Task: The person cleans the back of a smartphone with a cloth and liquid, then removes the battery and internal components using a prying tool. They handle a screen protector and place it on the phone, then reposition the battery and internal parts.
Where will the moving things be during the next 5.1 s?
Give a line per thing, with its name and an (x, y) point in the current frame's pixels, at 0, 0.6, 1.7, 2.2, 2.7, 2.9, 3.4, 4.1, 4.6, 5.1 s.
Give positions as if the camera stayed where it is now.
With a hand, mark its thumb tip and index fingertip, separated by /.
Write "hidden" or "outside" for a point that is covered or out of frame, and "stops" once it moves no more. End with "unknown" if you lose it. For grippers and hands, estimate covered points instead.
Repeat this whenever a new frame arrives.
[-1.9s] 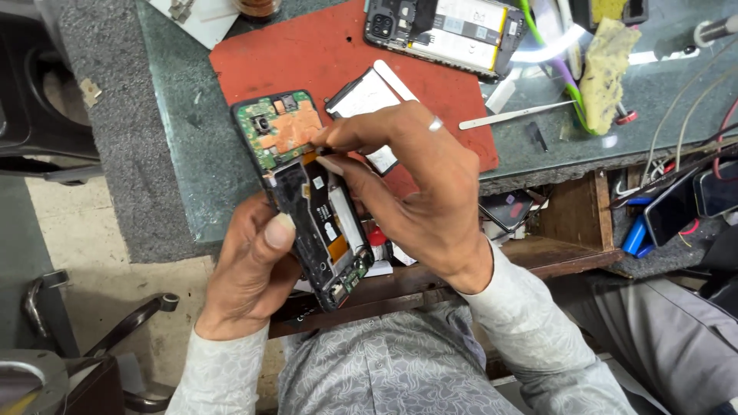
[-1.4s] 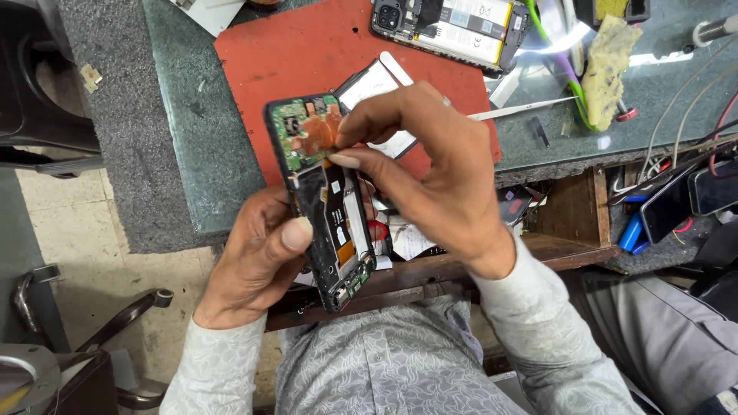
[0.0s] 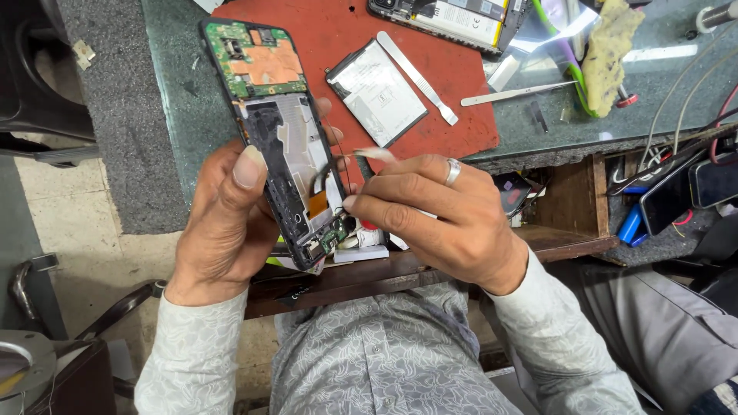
phone chassis with green circuit board: (280, 144) (308, 157) (256, 163) (271, 158) (269, 151) (275, 154) (273, 136) (272, 127) (281, 132) (283, 133)
left hand: (243, 171)/(305, 120) (256, 152)/(333, 131) (292, 261)/(267, 105) (310, 244)/(294, 104) (285, 218)/(294, 101) (293, 222)/(296, 102) (299, 211)/(295, 86) (294, 208)/(294, 101) (292, 204)/(287, 125) (302, 212)/(279, 109)
right hand: (360, 213)/(354, 195) (369, 244)/(357, 224) (406, 206)/(389, 179) (396, 187)/(383, 162) (382, 202)/(384, 179) (382, 199)/(385, 180) (340, 253)/(403, 112) (345, 234)/(422, 112) (345, 241)/(429, 110) (349, 245)/(437, 117)

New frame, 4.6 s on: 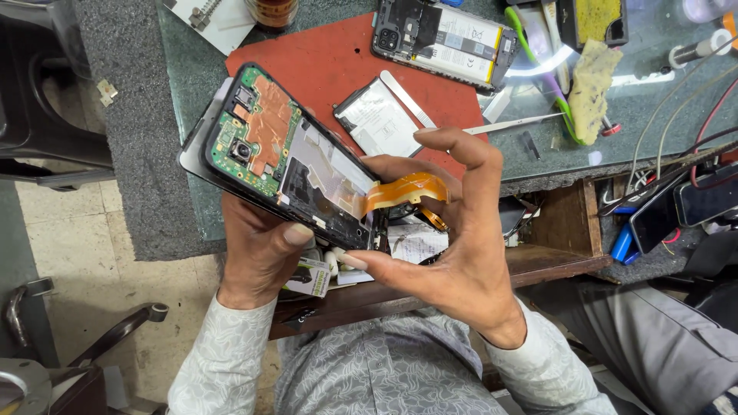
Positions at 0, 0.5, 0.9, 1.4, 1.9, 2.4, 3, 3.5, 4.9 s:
phone chassis with green circuit board: (295, 161) (299, 162) (295, 166) (284, 168) (297, 172) (299, 176) (280, 159) (317, 157) (393, 102)
black phone display panel with flex cable: (277, 173) (277, 173) (277, 175) (268, 177) (281, 182) (289, 188) (266, 183) (259, 163) (188, 165)
left hand: (304, 227)/(297, 153) (314, 234)/(290, 139) (315, 246)/(277, 118) (306, 238)/(269, 130) (314, 238)/(283, 143) (326, 246)/(284, 131) (302, 217)/(283, 152) (303, 208)/(283, 155) (199, 210)/(202, 130)
right hand: (355, 260)/(430, 142) (358, 264)/(437, 148) (359, 278)/(431, 154) (409, 207)/(407, 151) (392, 205)/(391, 164) (399, 201)/(390, 167) (392, 262)/(379, 162) (388, 256)/(418, 135) (410, 171)/(472, 118)

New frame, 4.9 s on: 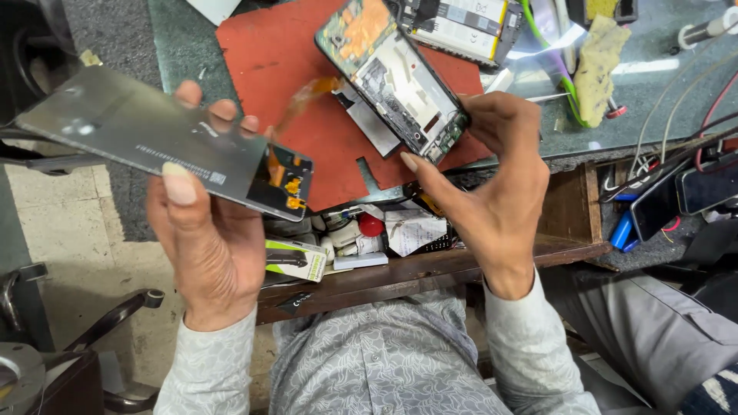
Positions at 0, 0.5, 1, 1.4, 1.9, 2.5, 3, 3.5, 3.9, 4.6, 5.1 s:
phone chassis with green circuit board: (392, 78) (374, 79) stops
black phone display panel with flex cable: (171, 141) (244, 159) (271, 147) (308, 101) (305, 107) (280, 154) (297, 187) (312, 190) (319, 193) stops
left hand: (182, 188)/(187, 105) (192, 155)/(244, 112) (244, 161)/(267, 112) (297, 190)/(286, 112) (318, 199)/(311, 175) (324, 196)/(315, 171) (335, 254)/(220, 127) (359, 238)/(314, 132) (363, 237)/(317, 137) (363, 237)/(316, 140) (363, 243)/(326, 145)
right hand: (408, 154)/(475, 99) (351, 217)/(379, 177) (377, 201)/(384, 176) (402, 190)/(404, 159) (408, 192)/(407, 158) (387, 200)/(392, 166) (403, 194)/(407, 153) (427, 178)/(412, 165) (411, 188)/(409, 187) (405, 190)/(405, 187) (409, 186)/(404, 180)

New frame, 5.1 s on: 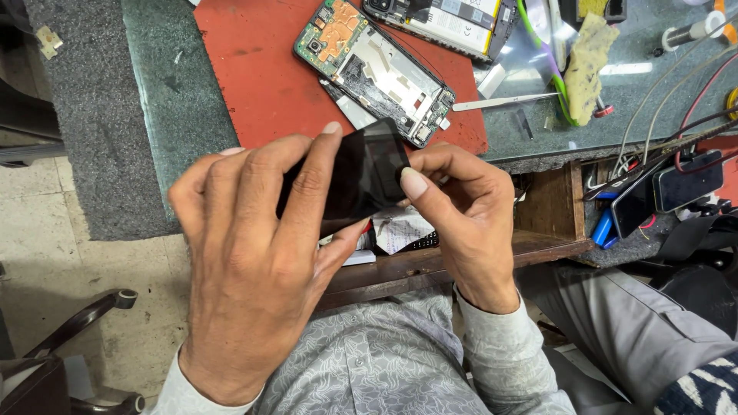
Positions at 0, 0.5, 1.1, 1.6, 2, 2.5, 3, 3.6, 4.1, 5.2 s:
black phone display panel with flex cable: (321, 188) (319, 192) (316, 196) (316, 197) (320, 201) (321, 202) (322, 204) (323, 209) (325, 213) (336, 224)
left hand: (364, 237)/(331, 133) (360, 238)/(332, 136) (358, 242)/(335, 143) (358, 245)/(338, 147) (360, 249)/(344, 152) (363, 251)/(347, 153) (362, 257)/(347, 156) (362, 262)/(353, 156) (362, 264)/(356, 165) (363, 269)/(371, 169)
right hand: (409, 179)/(403, 174) (414, 172)/(403, 172) (410, 171)/(401, 169) (407, 171)/(400, 169) (403, 170)/(403, 173) (405, 165)/(403, 170) (411, 162)/(409, 166) (408, 161)/(407, 163) (410, 164)/(407, 167) (404, 184)/(403, 186)

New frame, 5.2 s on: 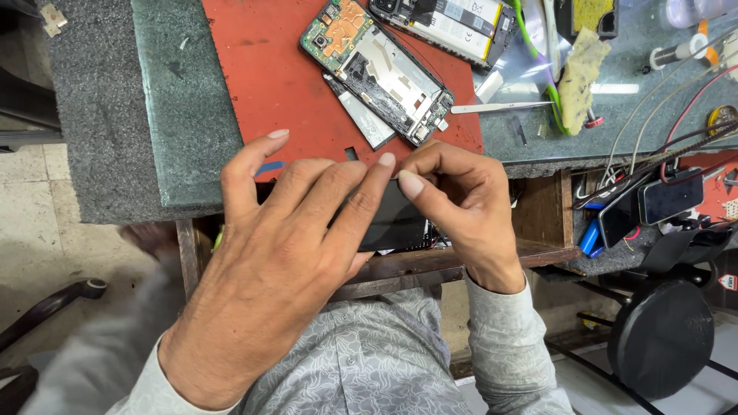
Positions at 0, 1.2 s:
left hand: (366, 259)/(380, 158) (363, 254)/(387, 140)

